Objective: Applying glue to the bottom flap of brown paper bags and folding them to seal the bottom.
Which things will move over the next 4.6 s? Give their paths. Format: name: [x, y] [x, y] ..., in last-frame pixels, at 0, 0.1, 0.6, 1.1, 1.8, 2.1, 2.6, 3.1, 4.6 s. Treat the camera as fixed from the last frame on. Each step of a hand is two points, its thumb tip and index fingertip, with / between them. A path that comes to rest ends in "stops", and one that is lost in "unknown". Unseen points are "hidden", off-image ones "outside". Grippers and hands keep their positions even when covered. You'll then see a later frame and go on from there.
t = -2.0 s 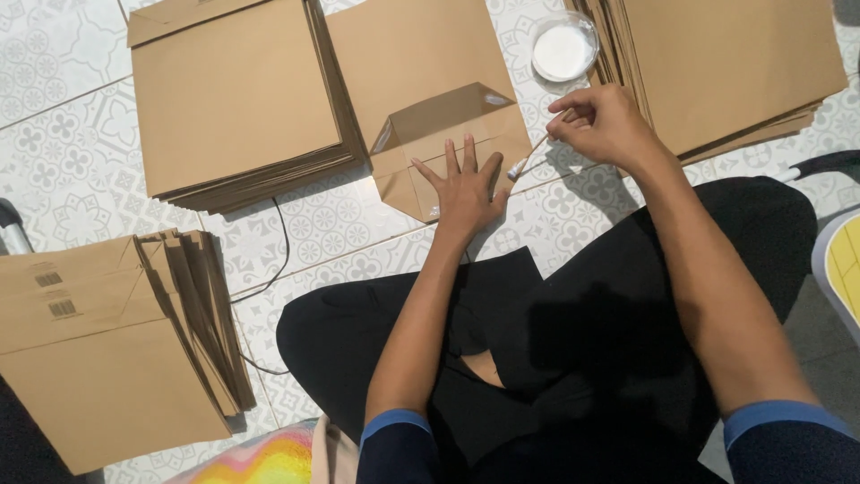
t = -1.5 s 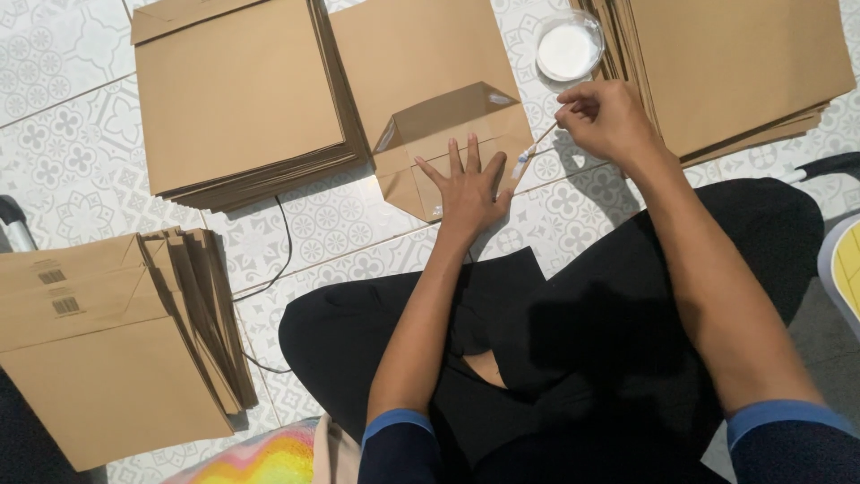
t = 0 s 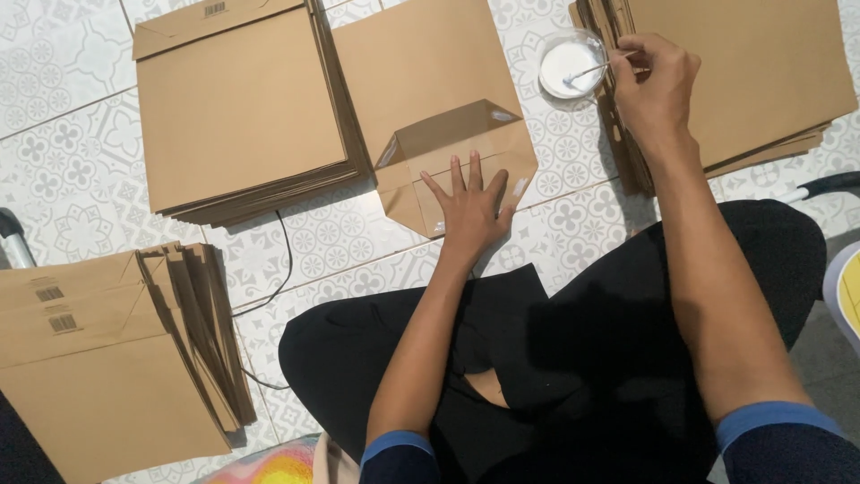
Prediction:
brown paper bag: [434, 108] [435, 107] [433, 107] [432, 108] [431, 107] [434, 109] [431, 108] [442, 105] [450, 91]
wooden glue applicator stick: [601, 66] [595, 67] [558, 140] [543, 157] [557, 142] [599, 93] [612, 53] [613, 59] [529, 96]
left hand: [510, 209]/[502, 174] [510, 210]/[502, 174] [510, 210]/[503, 174] [509, 211]/[502, 175] [508, 211]/[502, 175] [516, 209]/[498, 171] [398, 222]/[388, 209] [422, 225]/[413, 189] [427, 208]/[425, 181]
right hand: [616, 58]/[621, 46] [620, 57]/[626, 42] [578, 123]/[576, 107] [556, 144]/[551, 134] [571, 130]/[568, 113] [602, 91]/[607, 70] [636, 43]/[641, 27] [628, 52]/[625, 39] [573, 85]/[580, 65]

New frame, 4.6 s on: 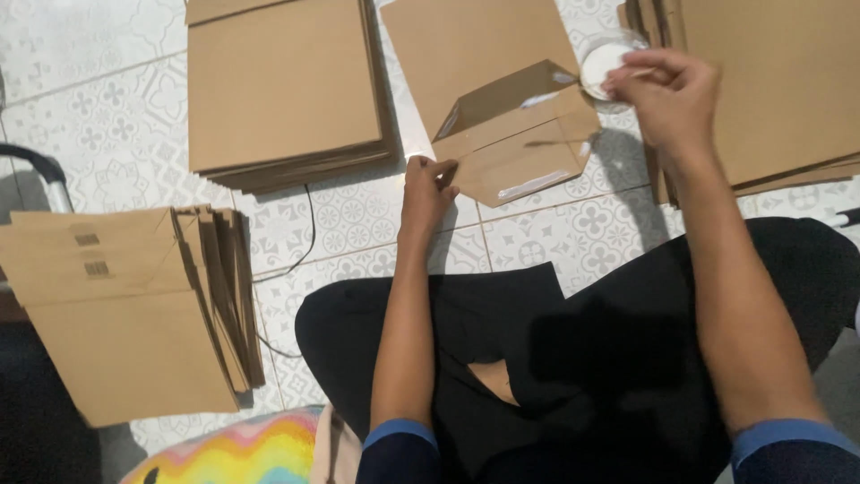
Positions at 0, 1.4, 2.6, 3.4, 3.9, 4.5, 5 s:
wooden glue applicator stick: [570, 89] [503, 164] [484, 166] [484, 164] [496, 170] [505, 174] [504, 165]
right hand: [616, 81]/[626, 61] [520, 148]/[506, 132] [495, 161]/[479, 157] [502, 155]/[493, 144] [513, 162]/[505, 153] [520, 159]/[512, 150] [520, 159]/[511, 146]

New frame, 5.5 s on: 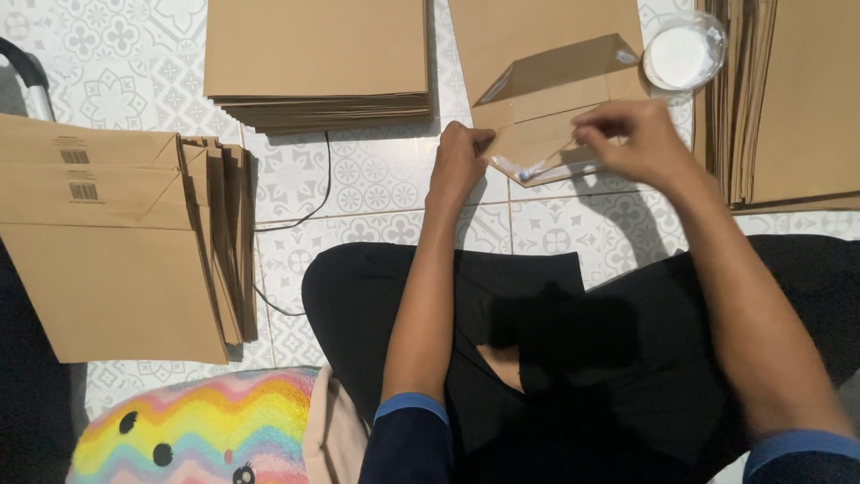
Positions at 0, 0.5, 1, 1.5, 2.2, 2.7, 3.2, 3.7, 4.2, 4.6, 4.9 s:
brown paper bag: [551, 50] [551, 46] [549, 45] [550, 55] [547, 60] [537, 67] [540, 74] stops
wooden glue applicator stick: [562, 151] [735, 54] [726, 61] [573, 130] [548, 151] [734, 36] [711, 54] [710, 54] [707, 57] [676, 64] [668, 67]
left hand: [477, 161]/[490, 136] [482, 162]/[492, 136] [480, 162]/[491, 137] [479, 165]/[488, 139] [482, 169]/[486, 141] [478, 177]/[486, 165] [492, 178]/[486, 176] stops
right hand: [583, 139]/[577, 122] [775, 52]/[775, 41] [761, 53]/[763, 45] [598, 115]/[603, 92] [558, 147]/[549, 136] [789, 20]/[793, 11] [732, 55]/[734, 37] [735, 52]/[734, 39] [731, 53]/[734, 39] [710, 60]/[714, 44] [688, 70]/[690, 52]

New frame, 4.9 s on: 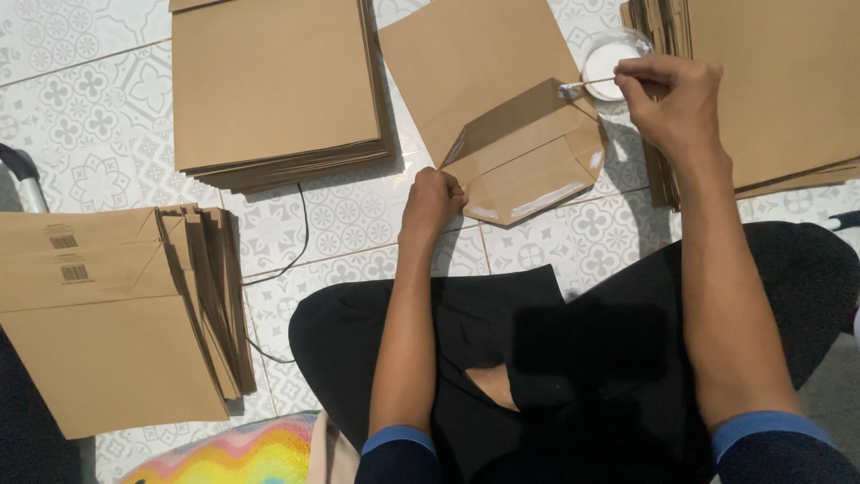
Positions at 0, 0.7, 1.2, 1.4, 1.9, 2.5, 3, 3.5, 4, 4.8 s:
wooden glue applicator stick: [605, 79] [668, 58] [651, 70] [650, 70] [600, 68] [498, 147] [528, 117] [658, 86] [655, 93] [655, 93]
left hand: [461, 203]/[457, 202] [459, 203]/[457, 199] [457, 203]/[456, 201] [456, 202]/[457, 199] [457, 203]/[458, 200] [460, 200]/[462, 197] [461, 197]/[461, 197] [465, 195]/[446, 174] [465, 193]/[467, 174] [467, 195]/[445, 160]
right hand: [623, 80]/[622, 64] [694, 56]/[688, 44] [671, 67]/[665, 57] [670, 69]/[665, 58] [646, 53]/[651, 36] [523, 146]/[514, 135] [558, 113]/[558, 102] [680, 56]/[687, 47] [524, 157]/[519, 140] [482, 185]/[470, 177]

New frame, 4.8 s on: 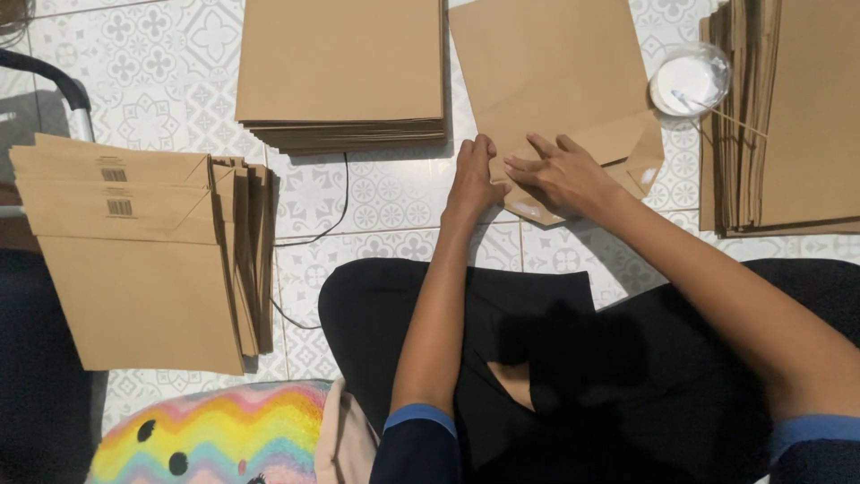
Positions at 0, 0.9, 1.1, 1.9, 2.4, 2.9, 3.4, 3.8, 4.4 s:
left hand: [508, 191]/[492, 154] [487, 174]/[486, 153] [488, 173]/[488, 156] [519, 170]/[512, 155] [514, 167]/[511, 149] [498, 161]/[501, 145] [495, 160]/[499, 143] [497, 165]/[500, 153] [486, 207]/[490, 151]
right hand: [524, 183]/[513, 175] [504, 177]/[491, 167] [513, 175]/[505, 171] [566, 180]/[536, 144] [630, 177]/[612, 133] [614, 132]/[615, 124] [584, 162]/[591, 131] [610, 137]/[606, 125] [624, 199]/[601, 136]

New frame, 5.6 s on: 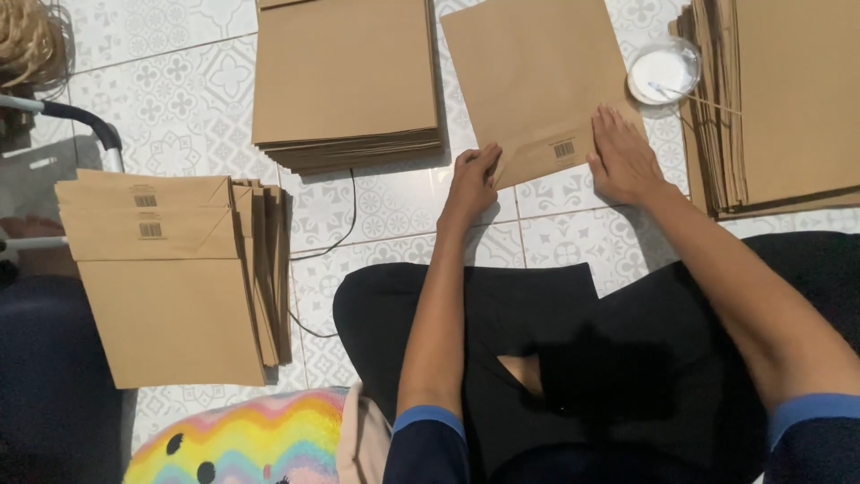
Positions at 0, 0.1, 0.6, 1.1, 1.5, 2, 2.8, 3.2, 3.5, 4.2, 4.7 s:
right hand: [590, 153]/[596, 113] [576, 156]/[582, 113] [497, 179]/[495, 137] [530, 189]/[524, 152] [506, 203]/[489, 184] [502, 206]/[500, 179] [504, 206]/[498, 179] [506, 185]/[501, 164] [503, 203]/[497, 187] [524, 203]/[511, 178] [501, 187]/[494, 161]

